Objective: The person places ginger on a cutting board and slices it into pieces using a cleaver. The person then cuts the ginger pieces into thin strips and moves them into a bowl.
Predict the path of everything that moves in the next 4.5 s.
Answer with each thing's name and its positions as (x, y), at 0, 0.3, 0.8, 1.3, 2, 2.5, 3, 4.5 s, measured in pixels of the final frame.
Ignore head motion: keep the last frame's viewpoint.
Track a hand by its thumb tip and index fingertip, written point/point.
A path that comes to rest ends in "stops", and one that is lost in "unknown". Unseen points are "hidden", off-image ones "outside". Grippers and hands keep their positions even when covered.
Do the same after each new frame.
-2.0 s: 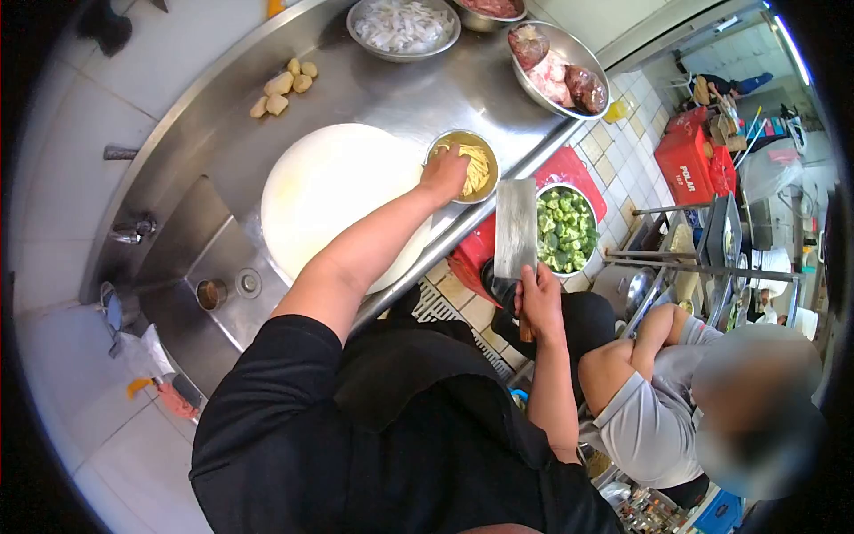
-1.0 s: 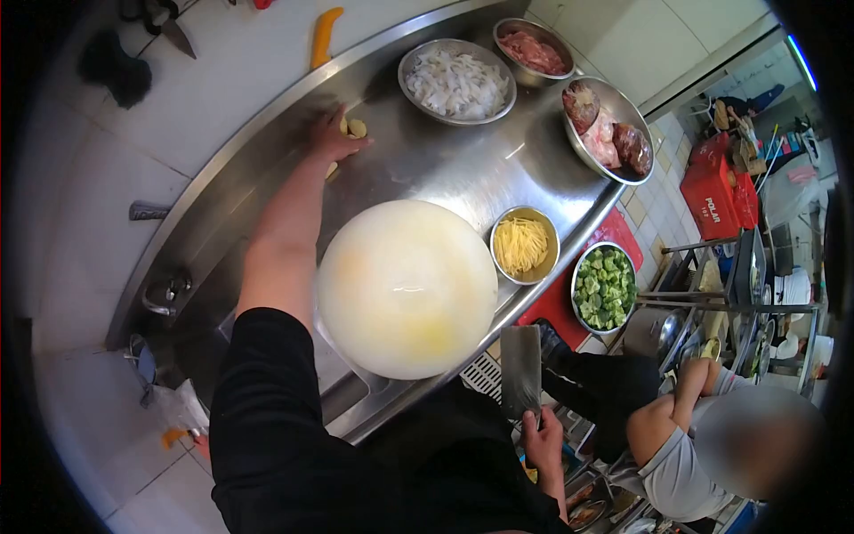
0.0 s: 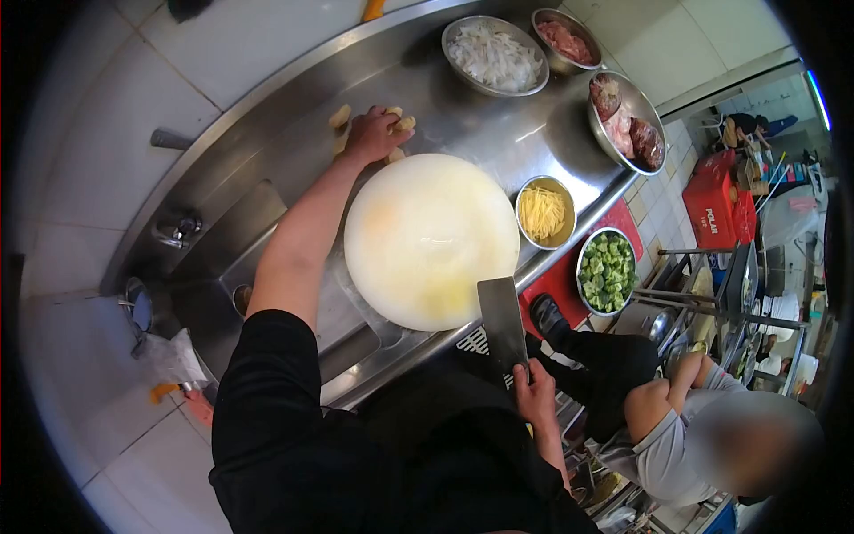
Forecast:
steel cleaver with wooden handle: (502, 324) (496, 326) (481, 336) (482, 336) (501, 291) (497, 302) (479, 319) (482, 319)
peeled ginger chunk: (404, 124) (430, 179) (437, 238) (437, 238) (442, 246) (457, 293) (449, 303) (447, 304)
oblong peeled ginger chunk: (394, 113) (424, 156) (426, 217) stops
round peeled ginger chunk: (395, 155) (394, 151) (393, 145) (390, 147) (400, 189) stops
left hand: (411, 130)/(399, 118) (434, 189)/(426, 168) (403, 150)/(393, 138) (395, 154)/(380, 134) (442, 256)/(445, 234) (455, 296)/(461, 277) (454, 310)/(451, 292) (458, 309)/(450, 293)
right hand: (517, 363)/(522, 370) (512, 365)/(516, 368) (492, 377)/(496, 375) (495, 376)/(495, 375) (518, 328)/(513, 319) (509, 343)/(510, 323) (501, 361)/(504, 349) (504, 347)/(505, 338)

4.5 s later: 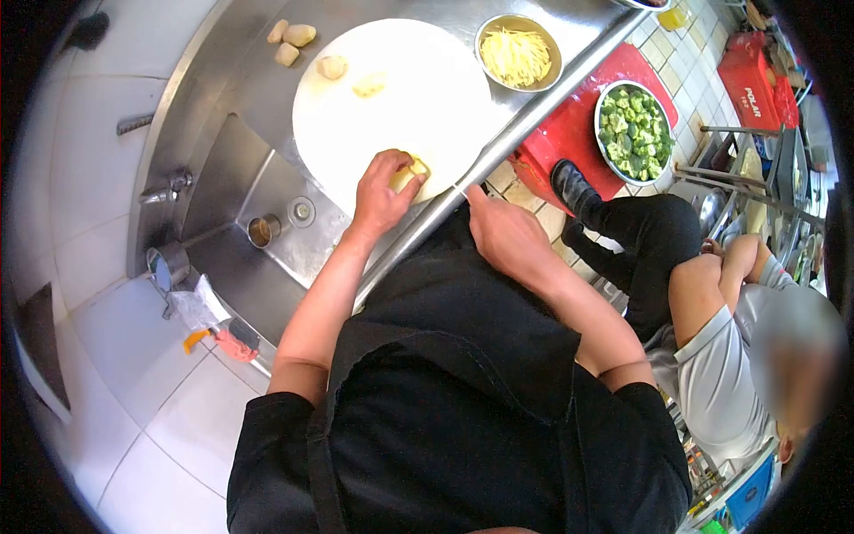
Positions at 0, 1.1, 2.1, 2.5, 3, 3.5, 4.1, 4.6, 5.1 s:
steel cleaver with wooden handle: (442, 179) (439, 176) (437, 173) (441, 186) (428, 163) (436, 184) (424, 164) (429, 176) (430, 179)
right hand: (477, 211)/(478, 200) (482, 220)/(486, 211) (479, 216)/(482, 207) (483, 229)/(486, 218) (477, 215)/(480, 205) (488, 236)/(490, 226) (470, 211)/(476, 201) (478, 219)/(481, 211) (480, 229)/(486, 219)

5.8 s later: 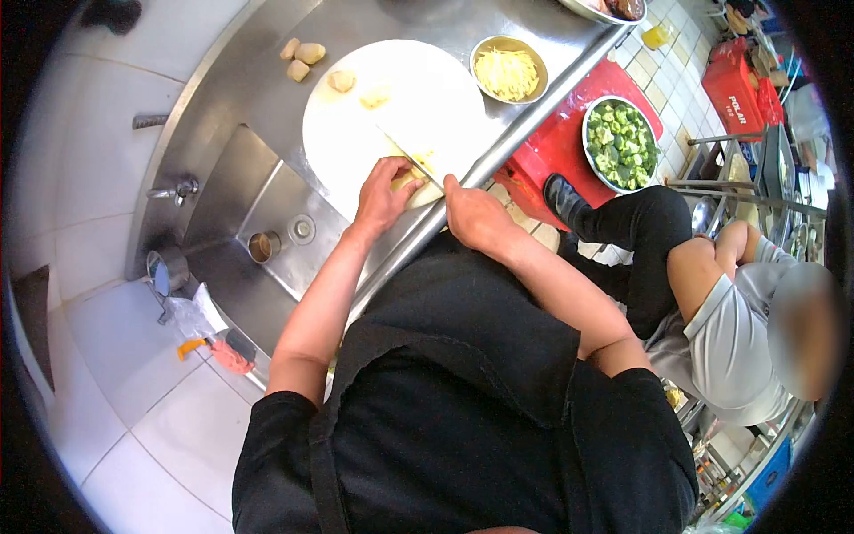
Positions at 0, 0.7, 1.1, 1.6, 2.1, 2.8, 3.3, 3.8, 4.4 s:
steel cleaver with wooden handle: (411, 159) (426, 170) (415, 158) (427, 170) (414, 159) (414, 161) (408, 157) (424, 173) (405, 162)
right hand: (452, 196)/(456, 190) (472, 214)/(476, 206) (453, 195)/(459, 187) (468, 215)/(477, 206) (453, 199)/(461, 190) (452, 198)/(459, 191) (448, 194)/(452, 188) (468, 218)/(476, 207) (449, 198)/(451, 192)

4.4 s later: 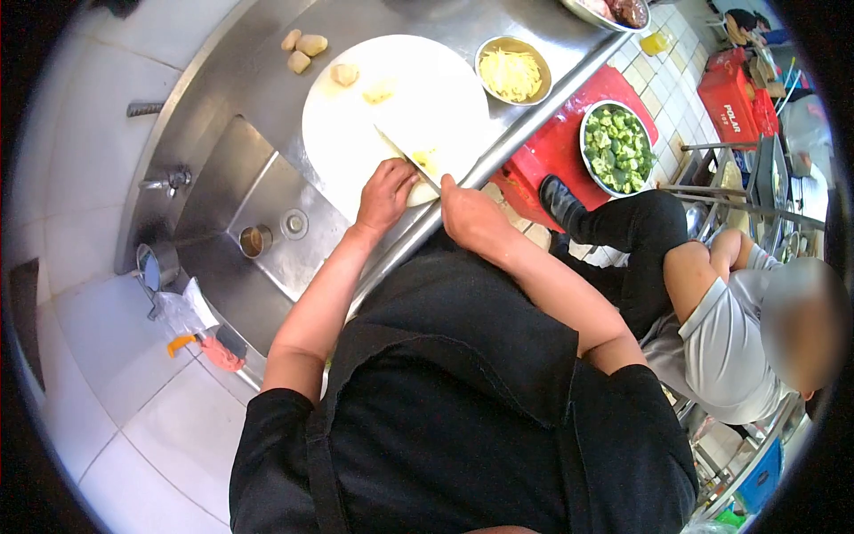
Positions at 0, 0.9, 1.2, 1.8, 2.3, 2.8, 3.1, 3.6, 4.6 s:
steel cleaver with wooden handle: (408, 159) (427, 167) (426, 165) (422, 163) (411, 155) (413, 160) (417, 164) (417, 163) (439, 149)
right hand: (452, 197)/(453, 191) (466, 211)/(475, 203) (462, 209)/(473, 201) (458, 206)/(467, 198) (447, 193)/(456, 187) (454, 199)/(463, 194) (458, 207)/(465, 197) (455, 206)/(465, 197) (474, 192)/(484, 185)

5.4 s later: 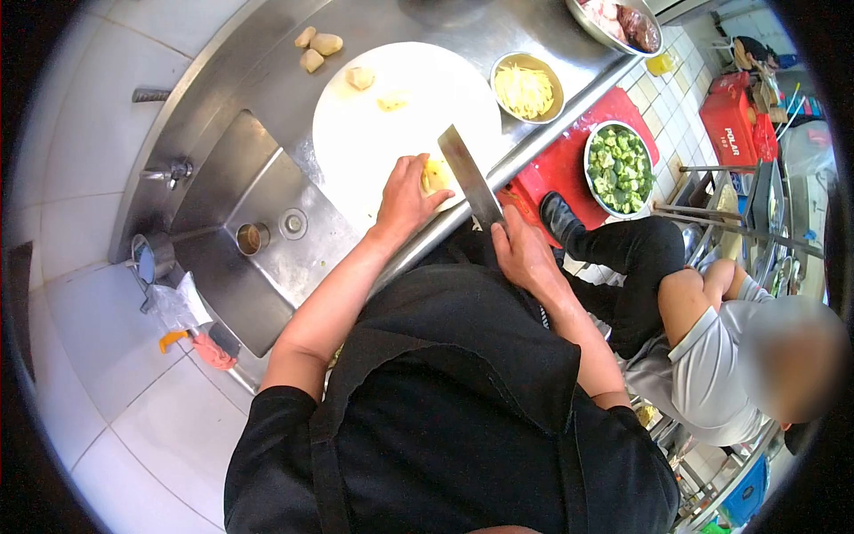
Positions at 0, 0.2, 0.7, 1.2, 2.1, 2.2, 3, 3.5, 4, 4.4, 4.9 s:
steel cleaver with wooden handle: (468, 176) (465, 176) (451, 180) (453, 180) (445, 178) (445, 178) (439, 177) (436, 174) (425, 164) (420, 157) (431, 168)
left hand: (449, 191)/(426, 150) (431, 189)/(418, 156) (423, 183)/(422, 166) (424, 185)/(422, 168) (426, 187)/(428, 178) stops
right hand: (496, 222)/(506, 219) (494, 223)/(503, 221) (483, 224)/(492, 220) (484, 225)/(493, 221) (482, 224)/(490, 219) (481, 224)/(489, 218) (475, 222)/(485, 215) (471, 217)/(481, 210) (458, 202)/(468, 199) (454, 194)/(463, 190) (467, 212)/(478, 206)

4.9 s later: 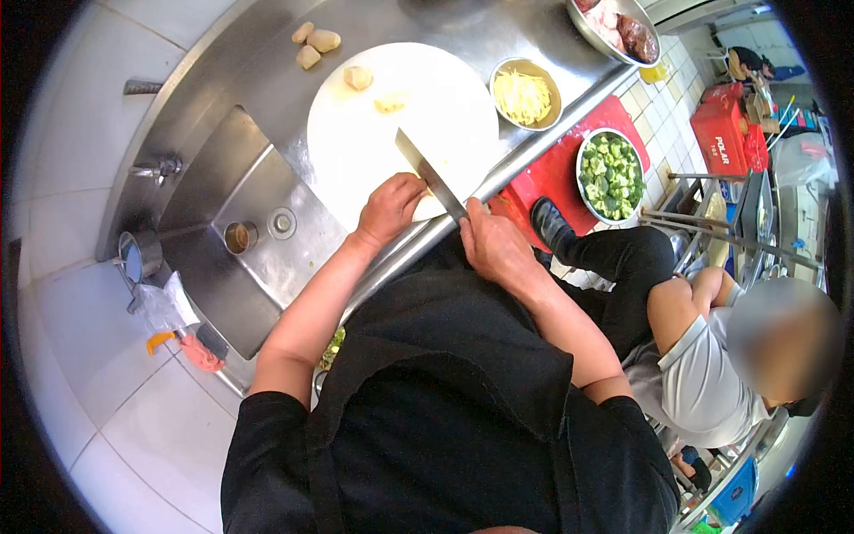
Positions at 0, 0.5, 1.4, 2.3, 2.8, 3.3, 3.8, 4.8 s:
steel cleaver with wooden handle: (430, 174) (426, 173) (415, 159) (408, 151) (427, 156) (474, 153) (456, 121) (444, 117)
left hand: (424, 191)/(424, 182) (422, 190)/(423, 182) (426, 190)/(424, 181) (424, 189)/(425, 180) (428, 189)/(422, 178) (436, 192)/(424, 176) (444, 194)/(433, 158) (435, 194)/(421, 162)
right hand: (465, 219)/(476, 213) (460, 215)/(471, 211) (448, 200)/(458, 197) (439, 193)/(446, 188) (458, 195)/(459, 186) (505, 202)/(502, 181) (482, 180)/(483, 149) (459, 140)/(460, 142)

